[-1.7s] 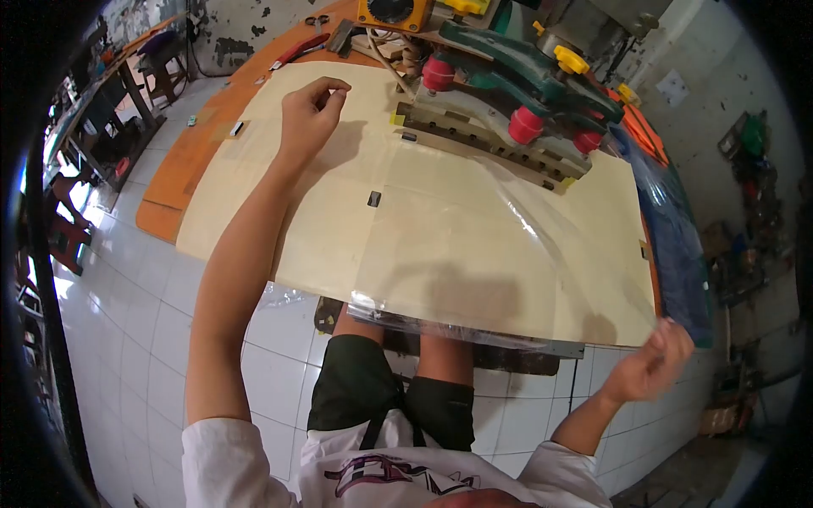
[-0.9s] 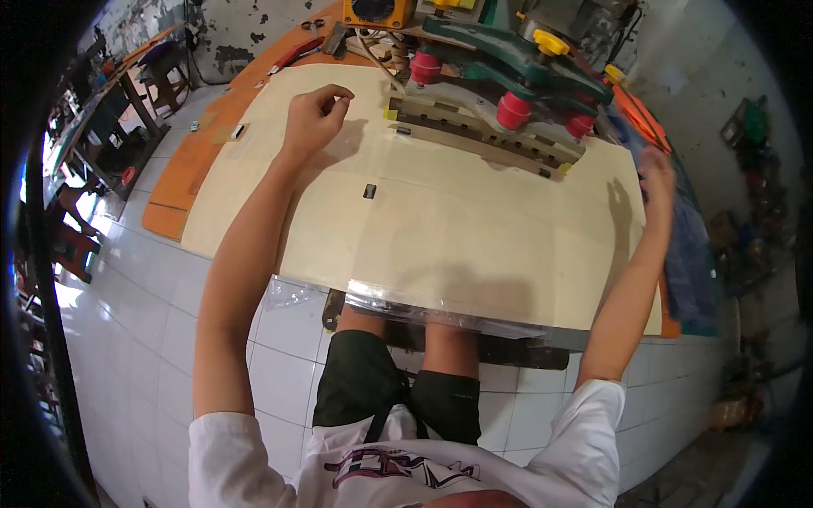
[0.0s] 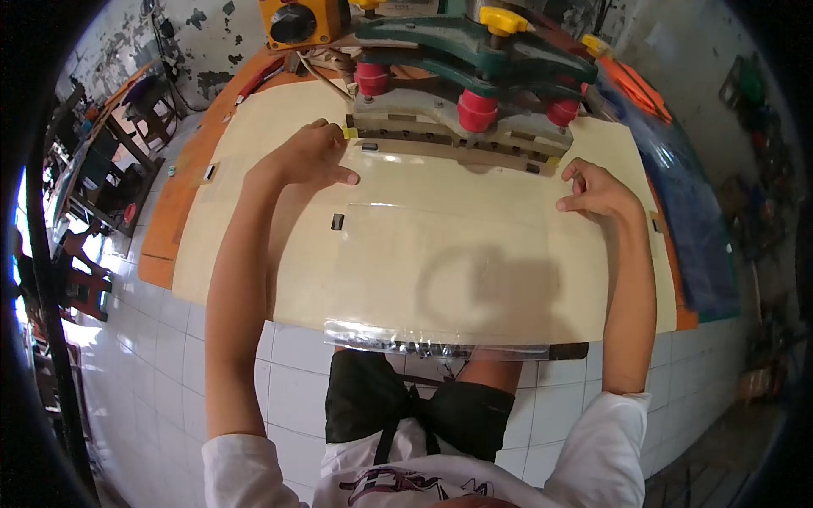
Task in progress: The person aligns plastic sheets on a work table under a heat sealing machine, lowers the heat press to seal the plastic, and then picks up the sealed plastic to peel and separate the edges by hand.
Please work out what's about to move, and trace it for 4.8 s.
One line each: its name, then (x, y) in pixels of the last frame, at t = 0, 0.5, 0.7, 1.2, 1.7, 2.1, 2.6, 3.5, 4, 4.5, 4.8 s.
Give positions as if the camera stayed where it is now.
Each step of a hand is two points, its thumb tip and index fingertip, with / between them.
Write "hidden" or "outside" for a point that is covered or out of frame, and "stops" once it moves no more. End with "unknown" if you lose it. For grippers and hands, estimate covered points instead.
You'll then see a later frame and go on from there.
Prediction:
clear plastic sheet: (447, 222) (442, 224) (437, 226) (436, 222) (433, 223) (441, 223) (449, 222) (441, 208) (451, 204) (478, 210) (474, 211)
left hand: (351, 184)/(338, 147) (349, 178)/(331, 159) (350, 178)/(331, 162) (358, 167)/(346, 163) (345, 172)/(338, 180) (358, 169)/(356, 168) (349, 167)/(346, 174) (299, 152)/(305, 167) (298, 142)/(295, 159) (301, 134)/(298, 150) (302, 138)/(299, 154)
right hand: (562, 210)/(568, 183) (541, 193)/(558, 181) (543, 196)/(558, 192) (575, 205)/(582, 191) (595, 223)/(590, 213) (602, 231)/(599, 218) (609, 209)/(608, 207) (628, 187)/(621, 203) (629, 193)/(616, 202) (624, 198)/(611, 202) (604, 190)/(596, 193)

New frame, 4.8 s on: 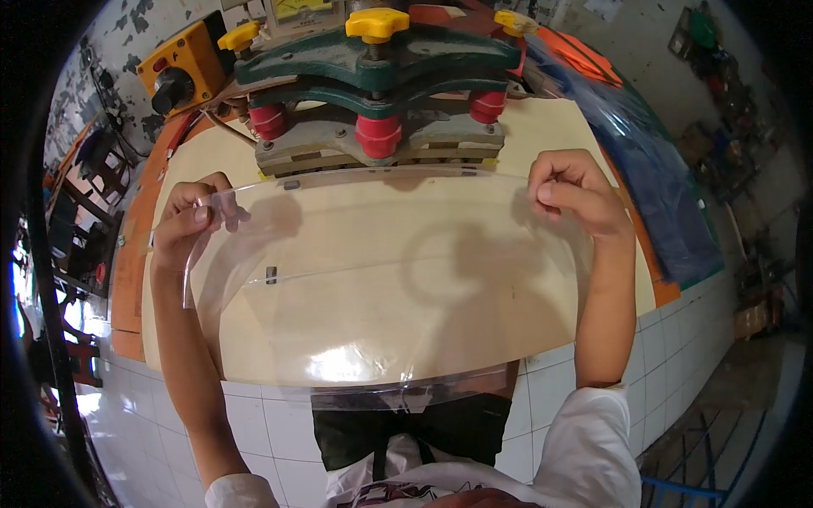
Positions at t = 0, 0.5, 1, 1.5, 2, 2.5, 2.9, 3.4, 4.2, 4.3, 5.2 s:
clear plastic sheet: (387, 257) (388, 259) (386, 259) (372, 259) (362, 265) (363, 265) (364, 264) (364, 266) (363, 268) (366, 267) (368, 262)
left hand: (203, 214)/(207, 226) (212, 213)/(218, 229) (218, 207)/(232, 212) (231, 204)/(244, 204) (243, 204)/(256, 201) (247, 205)/(257, 199) (248, 203)/(255, 201) (253, 206)/(253, 202) (266, 197)/(236, 184) (269, 200)/(245, 195) (274, 191)/(320, 188)
right hand: (545, 194)/(537, 198) (522, 190)/(516, 190) (521, 187)/(513, 190) (532, 183)/(527, 187) (535, 178)/(528, 183) (533, 180)/(528, 185) (535, 178)/(529, 184) (535, 177)/(531, 184) (532, 191)/(518, 189) (533, 190)/(520, 187) (574, 191)/(565, 187)

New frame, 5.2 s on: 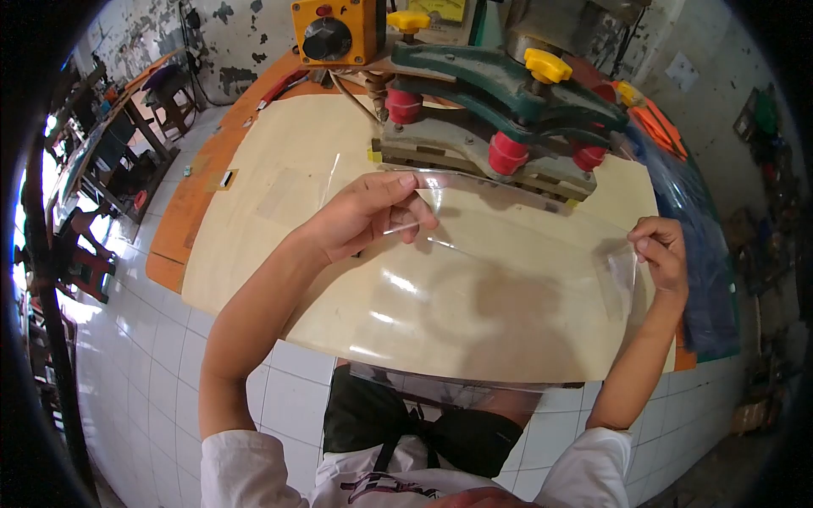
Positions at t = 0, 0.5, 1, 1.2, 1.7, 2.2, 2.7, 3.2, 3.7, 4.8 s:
clear plastic sheet: (467, 260) (469, 261) (470, 264) (471, 265) (476, 276) (476, 277) (472, 266) (470, 257) (470, 259) (468, 270)
left hand: (408, 171)/(442, 182) (418, 204)/(444, 185) (418, 220)/(455, 191) (408, 230)/(454, 195) (414, 260)/(466, 211) (439, 271)/(486, 215) (428, 278)/(473, 191) (422, 269)/(461, 176) (423, 274)/(463, 183) (435, 280)/(485, 206)
right hand: (641, 245)/(633, 241) (639, 235)/(629, 232) (639, 236)/(631, 233) (639, 238)/(631, 233) (652, 240)/(643, 237) (637, 239)/(624, 238) (634, 234)/(621, 230) (635, 234)/(625, 230) (634, 236)/(623, 231) (619, 240)/(607, 235)

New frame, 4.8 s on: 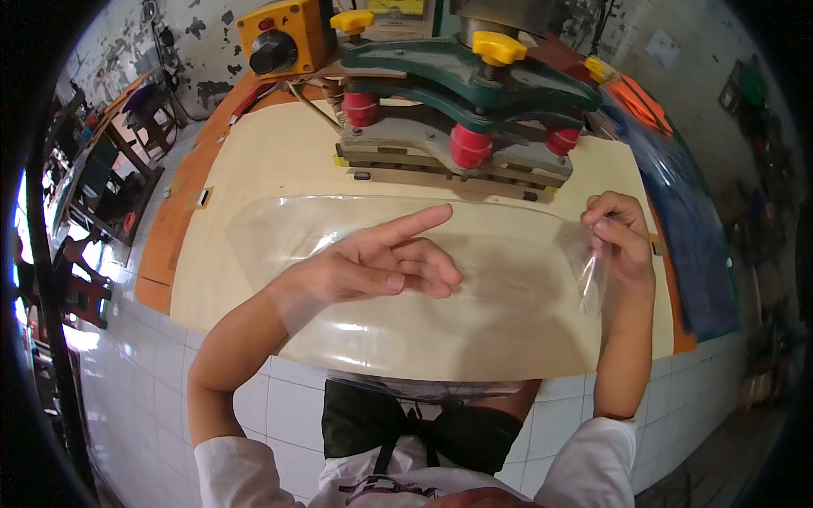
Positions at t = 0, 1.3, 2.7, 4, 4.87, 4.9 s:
clear plastic sheet: (434, 273) (506, 288) (487, 293) (493, 285) (480, 282) (477, 282)
left hand: (398, 287)/(445, 204) (490, 241)/(554, 224) unknown
right hand: (600, 226)/(586, 222) (608, 223)/(593, 213) (555, 241)/(573, 239) (568, 212)/(581, 209) (570, 220)/(576, 217) (571, 220)/(577, 217)

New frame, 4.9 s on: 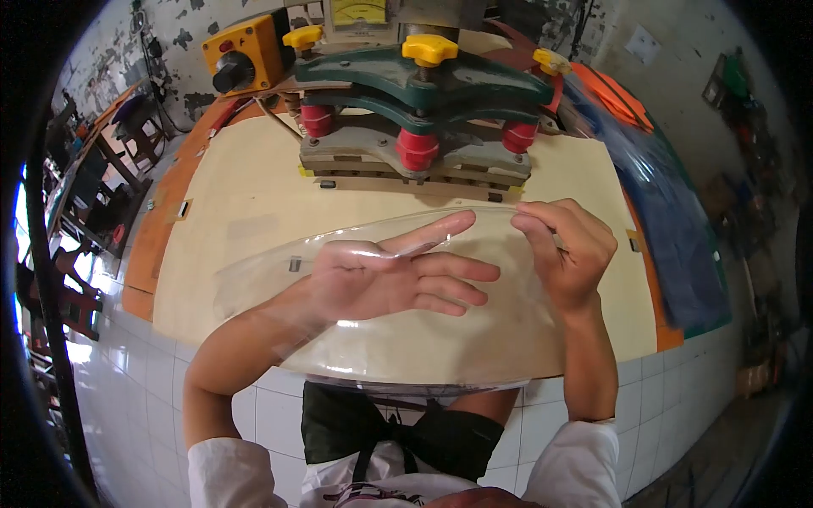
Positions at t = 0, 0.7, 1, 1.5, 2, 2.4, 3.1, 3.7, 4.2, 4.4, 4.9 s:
clear plastic sheet: (419, 282) (408, 247) (409, 225) (412, 216) (425, 206) (426, 206) (424, 202) (426, 202) (430, 240) (412, 311) (374, 422)
left hand: (395, 254)/(472, 214) (351, 234)/(435, 169) (314, 214)/(393, 132) (285, 191)/(373, 120) (300, 180)/(354, 120) (338, 193)/(346, 122) (316, 192)/(333, 113) (309, 187)/(329, 110) (301, 165)/(331, 113) (267, 246)/(286, 187) (208, 399)/(184, 382)
right hand: (519, 216)/(525, 212) (593, 186)/(586, 182) (623, 183)/(615, 179) (651, 186)/(637, 182) (658, 187)/(645, 182) (654, 187)/(641, 182) (649, 190)/(638, 184) (642, 184)/(630, 179) (637, 187)/(619, 187) (623, 243)/(611, 239) (577, 434)/(588, 426)

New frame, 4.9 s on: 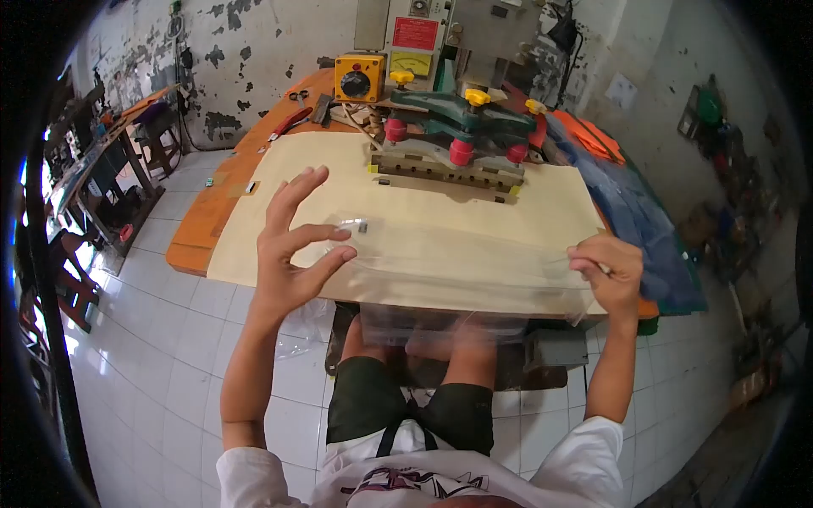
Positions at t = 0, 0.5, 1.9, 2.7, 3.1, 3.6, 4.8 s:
clear plastic sheet: (451, 279) (444, 308) (451, 241) (434, 237) (430, 237) (427, 233) (424, 235)
left hand: (347, 247)/(336, 229) (288, 280)/(297, 247) (390, 189)/(390, 187) (415, 212)/(415, 207) (414, 212)/(414, 205) (414, 206)/(416, 210) (415, 206)/(414, 211)
right hand: (569, 262)/(573, 252) (629, 270)/(627, 257) (537, 209)/(532, 206) (446, 205)/(444, 207) (439, 205)/(441, 209) (438, 222)/(430, 205) (450, 224)/(432, 209)

